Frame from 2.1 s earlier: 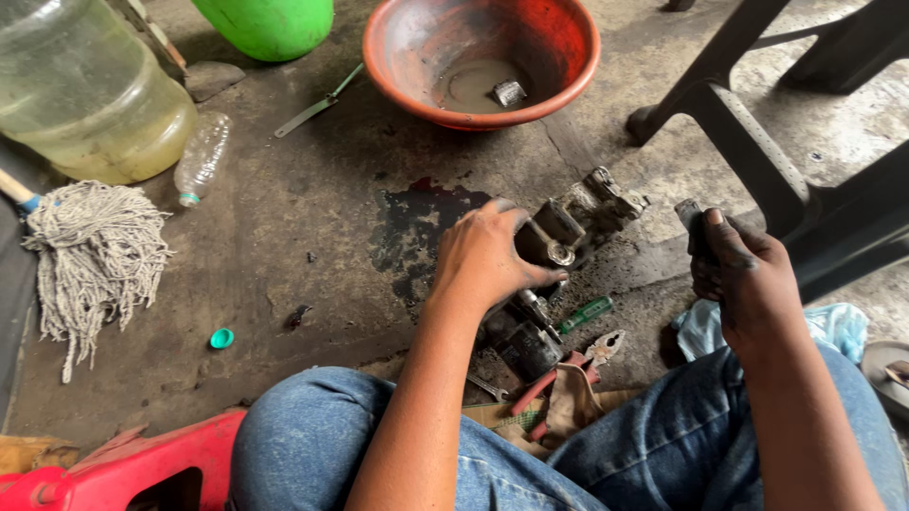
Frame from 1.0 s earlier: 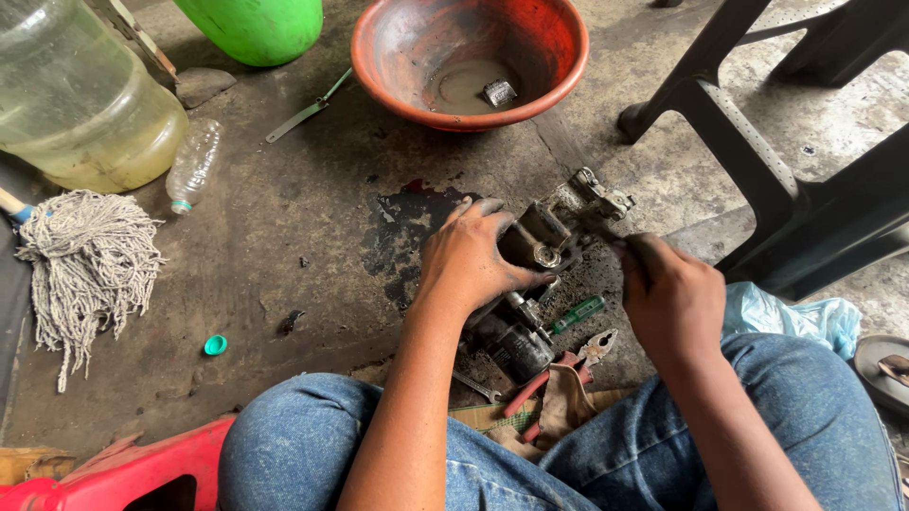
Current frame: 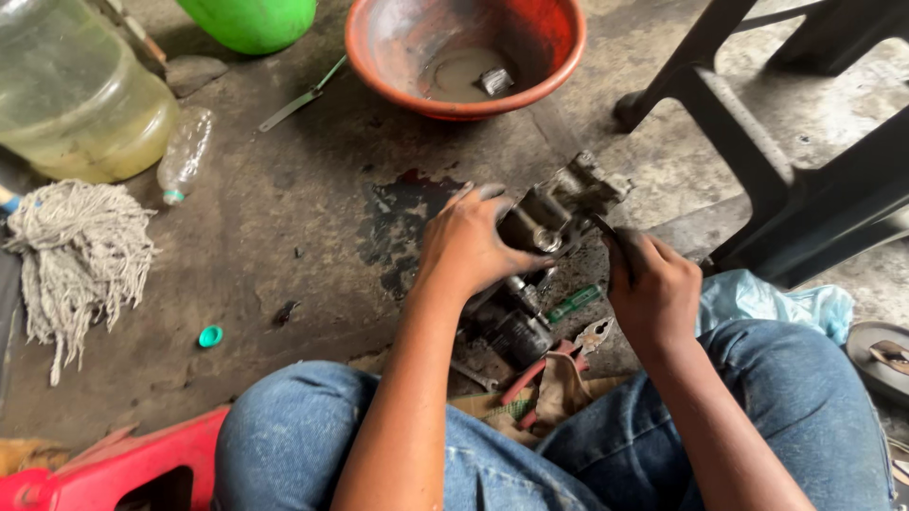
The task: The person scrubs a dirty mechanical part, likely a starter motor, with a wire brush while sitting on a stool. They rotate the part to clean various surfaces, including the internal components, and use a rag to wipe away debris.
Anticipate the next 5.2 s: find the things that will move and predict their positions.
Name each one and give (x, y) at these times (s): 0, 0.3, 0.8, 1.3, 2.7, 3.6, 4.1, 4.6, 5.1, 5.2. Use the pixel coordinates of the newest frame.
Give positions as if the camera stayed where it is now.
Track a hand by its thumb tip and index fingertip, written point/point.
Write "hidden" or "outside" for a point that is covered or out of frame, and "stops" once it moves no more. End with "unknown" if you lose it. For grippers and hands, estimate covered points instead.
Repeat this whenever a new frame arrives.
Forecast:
flat dark metal scraper: (606, 231) (620, 228) (603, 236) (610, 239) (596, 236) (594, 229) (582, 234) (582, 235) (598, 230) (583, 236)
right hand: (608, 244)/(616, 237) (620, 237)/(627, 230) (605, 245)/(605, 234) (608, 249)/(607, 235) (606, 252)/(607, 238) (591, 238)/(596, 239) (586, 248)/(589, 238) (584, 246)/(587, 251) (594, 241)/(594, 244) (590, 249)/(591, 242)

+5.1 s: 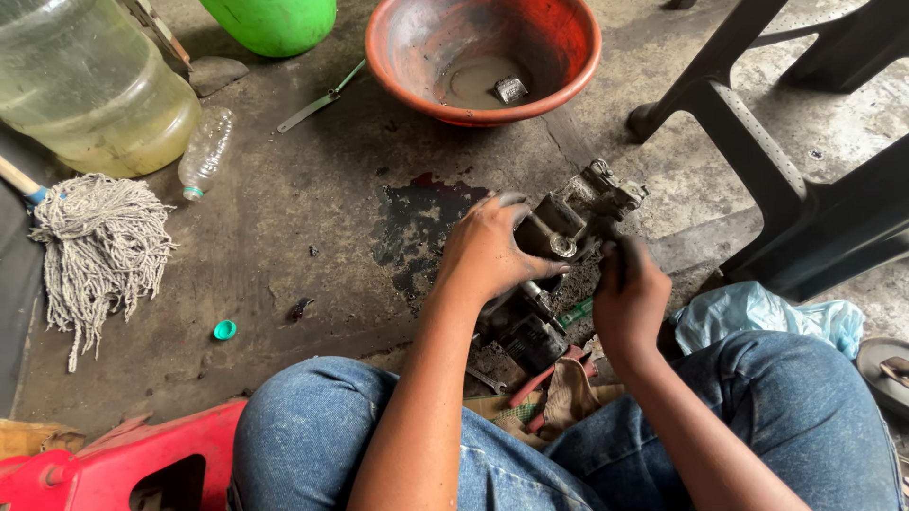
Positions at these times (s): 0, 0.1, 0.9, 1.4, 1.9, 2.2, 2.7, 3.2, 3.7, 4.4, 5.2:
flat dark metal scraper: (615, 237) (601, 242) (612, 247) (612, 242) (603, 241) (614, 235) (612, 232) (615, 232) (612, 230) (612, 231) (596, 240)

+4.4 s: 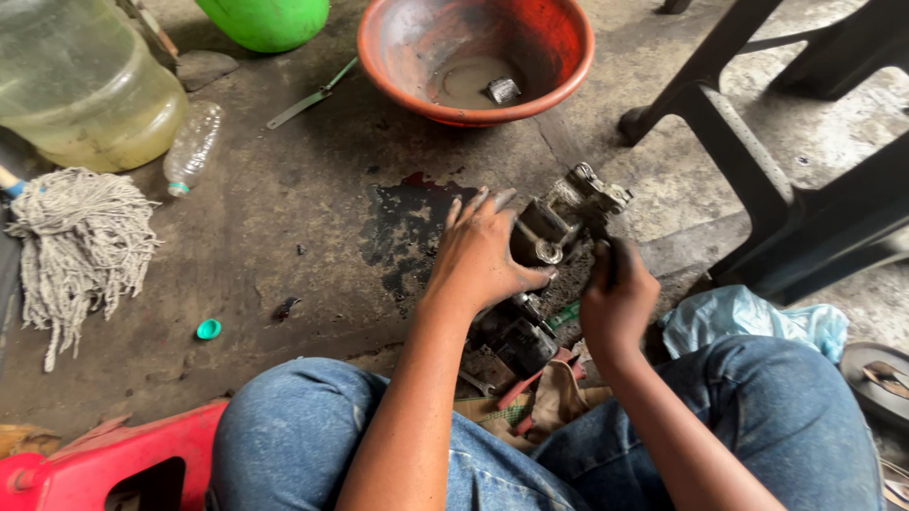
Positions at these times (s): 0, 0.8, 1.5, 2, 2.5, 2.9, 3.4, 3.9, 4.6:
flat dark metal scraper: (599, 236) (584, 245) (666, 218) (675, 218) (670, 217) (596, 252) (589, 252) (575, 255) (647, 223)
left hand: (551, 279)/(516, 206) (548, 278)/(514, 206) (531, 286)/(531, 210) (542, 281)/(547, 204) (550, 278)/(548, 207) (540, 278)/(548, 208) (551, 269)/(536, 206) (545, 281)/(537, 209) (551, 282)/(535, 209)
right hand: (603, 244)/(604, 249) (581, 253)/(588, 260) (664, 233)/(664, 202) (671, 232)/(669, 202) (653, 236)/(658, 200) (592, 271)/(596, 240) (590, 252)/(586, 225) (591, 262)/(577, 234) (650, 212)/(643, 185)

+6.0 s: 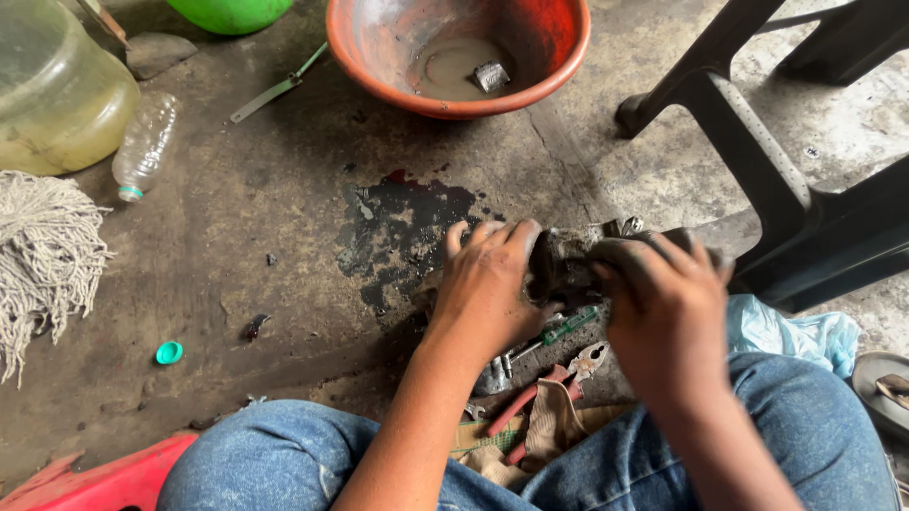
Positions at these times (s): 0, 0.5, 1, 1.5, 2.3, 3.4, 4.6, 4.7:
flat dark metal scraper: (602, 270) (678, 233) (692, 224) (712, 221) (677, 257) (647, 251) (679, 244) (702, 227)
left hand: (553, 313)/(535, 239) (538, 332)/(516, 201) (549, 319)/(477, 242) (504, 334)/(476, 247) (500, 330)/(475, 239) (501, 329)/(485, 236) (529, 326)/(499, 236) (530, 327)/(494, 253)
right hand: (603, 267)/(603, 255) (706, 233)/(714, 224) (720, 224)/(713, 229) (726, 228)/(712, 227) (693, 251)/(689, 256) (672, 235)/(680, 238) (698, 247)/(698, 249) (720, 230)/(707, 243)

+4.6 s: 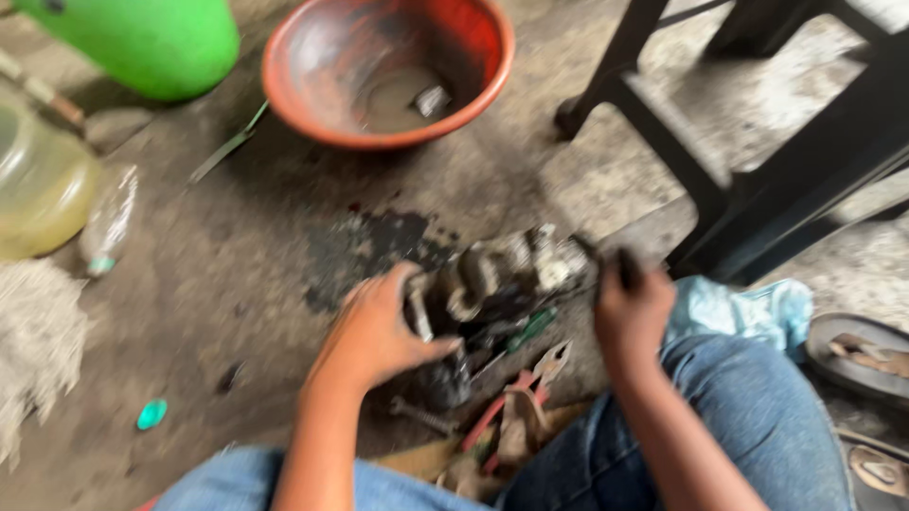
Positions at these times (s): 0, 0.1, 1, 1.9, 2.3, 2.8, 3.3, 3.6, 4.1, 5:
greasy metal engine cover with oil filter: (480, 294) (479, 292) (415, 282) (407, 277) (381, 263) (385, 241) (396, 255) (419, 250) (431, 244) (428, 243)
flat dark metal scraper: (591, 250) (612, 231) (562, 239) (494, 237) hidden hidden hidden (522, 246) (568, 229) (539, 213)
left hand: (452, 347)/(418, 266) (454, 348)/(419, 281) (401, 323)/(362, 280) (421, 297)/(337, 250) (370, 252)/(265, 250) (329, 233)/(277, 211) (317, 241)/(326, 270) (363, 231)/(294, 235) (366, 221)/(344, 218) (361, 217)/(339, 216)
right hand: (606, 252)/(610, 252) (626, 233)/(620, 245) (571, 248)/(563, 251) (479, 265)/(474, 253) (442, 250)/(433, 227) (476, 222)/(470, 208) (490, 243)/(488, 227) (531, 256)/(531, 245) (574, 218)/(568, 213) (551, 234)/(540, 212)

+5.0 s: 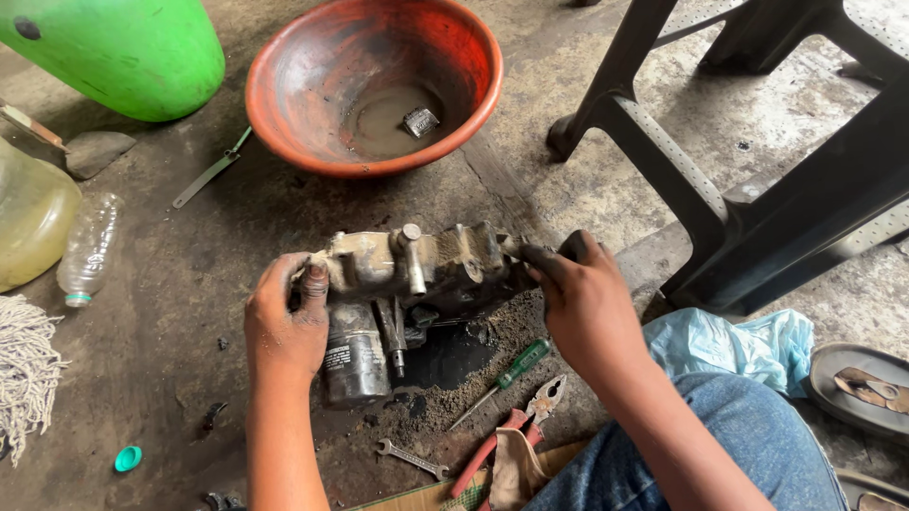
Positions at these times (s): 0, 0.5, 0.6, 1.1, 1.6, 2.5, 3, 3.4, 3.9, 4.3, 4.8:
greasy metal engine cover with oil filter: (405, 284) (408, 289) (411, 291) (412, 290) (412, 290) (407, 275) (412, 270) (418, 272) (427, 281) (429, 288) (433, 286)
flat dark metal scraper: (523, 253) (529, 268) (537, 268) (545, 244) (551, 240) (531, 257) (535, 260) (535, 255) (527, 251) (544, 261) (556, 270)
left hand: (328, 262)/(308, 257) (343, 270)/(314, 255) (344, 272)/(316, 257) (345, 267)/(316, 256) (345, 270)/(317, 256) (336, 253)/(314, 260) (341, 256)/(320, 259) (345, 259)/(323, 262) (369, 264)/(335, 261) (385, 274)/(343, 265) (393, 273)/(344, 264)
right hand: (536, 275)/(524, 251) (539, 285)/(531, 265) (542, 278)/(533, 260) (559, 248)/(561, 244) (562, 243)/(569, 241) (533, 270)/(529, 253) (542, 272)/(540, 259) (540, 268)/(539, 247) (534, 268)/(531, 253) (548, 276)/(536, 256) (565, 290)/(546, 270)

